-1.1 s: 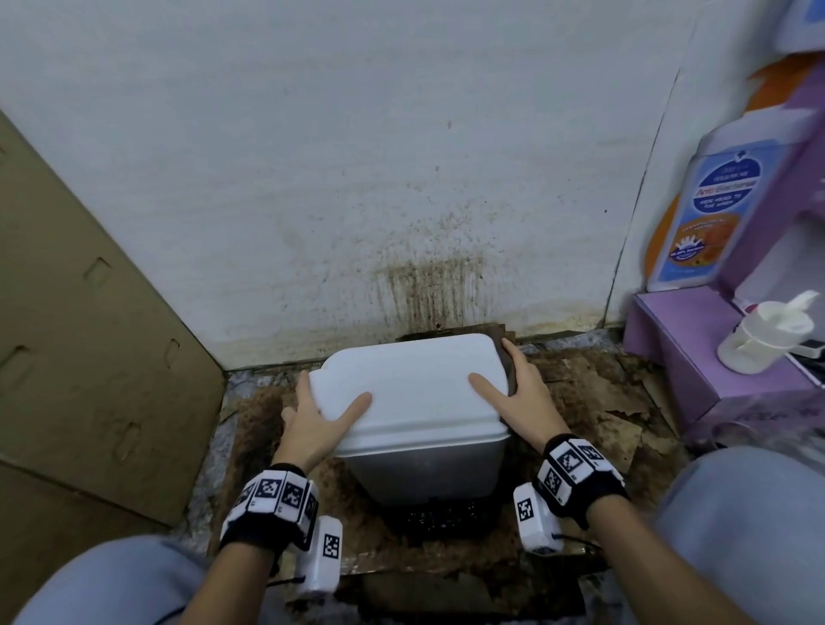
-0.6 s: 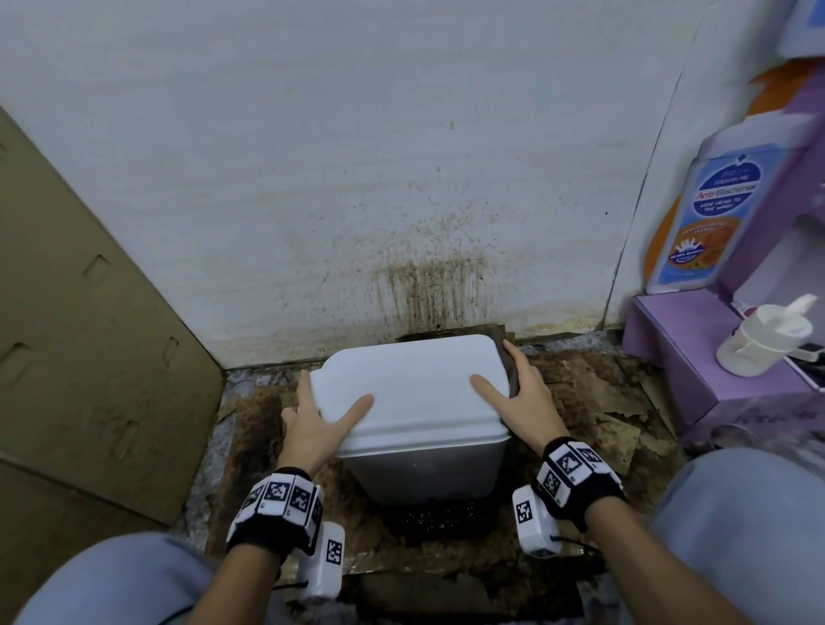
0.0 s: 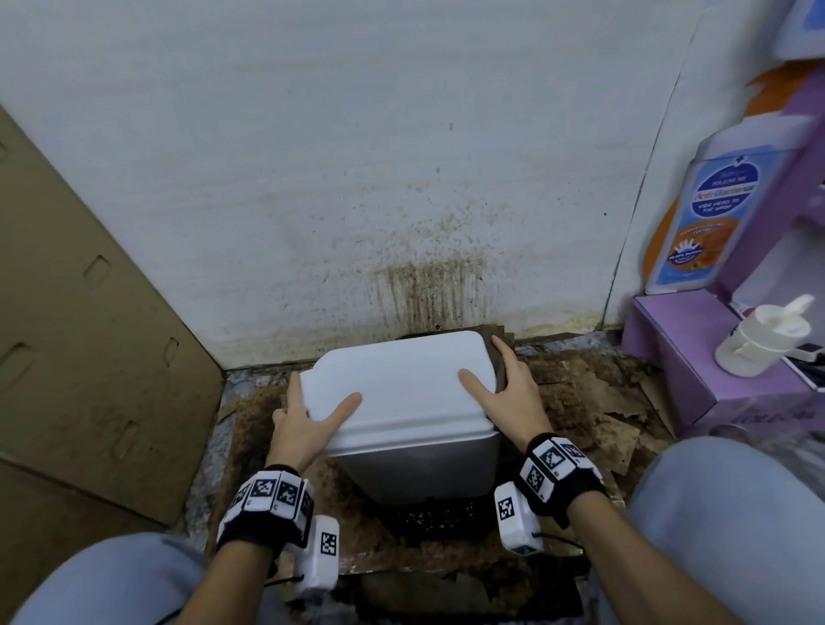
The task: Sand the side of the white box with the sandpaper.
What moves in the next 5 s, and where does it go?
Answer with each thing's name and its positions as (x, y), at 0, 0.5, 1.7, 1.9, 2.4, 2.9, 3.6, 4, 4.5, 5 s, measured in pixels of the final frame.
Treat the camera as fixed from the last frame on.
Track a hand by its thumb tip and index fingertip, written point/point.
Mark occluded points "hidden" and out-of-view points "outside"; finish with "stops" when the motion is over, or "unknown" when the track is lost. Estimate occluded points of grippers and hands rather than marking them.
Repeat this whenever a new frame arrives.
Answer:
white lidded box: (405, 410) (387, 408) (415, 406) stops
dark brown sandpaper: (498, 363) (470, 350) (496, 430) (500, 420) (494, 365) (490, 373) (475, 415) (474, 394) (391, 389) (405, 402)
left hand: (356, 395)/(295, 371) (336, 392)/(290, 378) (367, 357)/(317, 340) (364, 354)/(296, 354) (419, 400)/(344, 404) (412, 403)/(369, 384) (383, 393)/(378, 371) (384, 386)/(366, 377) (348, 376)/(357, 374) (379, 384)/(367, 387)
right hand: (464, 366)/(495, 333) (458, 356)/(474, 328) (458, 424)/(518, 408) (479, 413)/(518, 396) (472, 359)/(480, 345) (463, 374)/(474, 353) (450, 414)/(484, 392) (478, 409)/(489, 384) (399, 412)/(388, 390) (423, 407)/(429, 370)

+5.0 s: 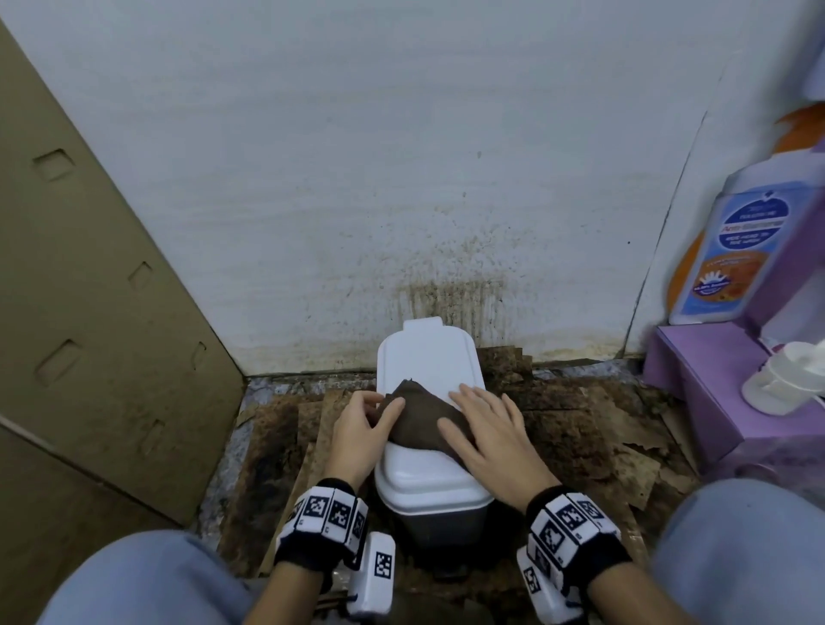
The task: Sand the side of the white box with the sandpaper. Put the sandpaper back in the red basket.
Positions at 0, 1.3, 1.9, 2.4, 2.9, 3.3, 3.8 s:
dark brown sandpaper: (423, 417) (438, 419) (546, 351) outside outside outside outside
left hand: (398, 398)/(386, 401) (397, 402)/(387, 417) (494, 328)/(494, 343) (776, 303)/(757, 314) outside outside (801, 617)/(790, 609)
right hand: (441, 424)/(448, 388) (477, 406)/(493, 428) (609, 331)/(604, 350) outside outside outside outside

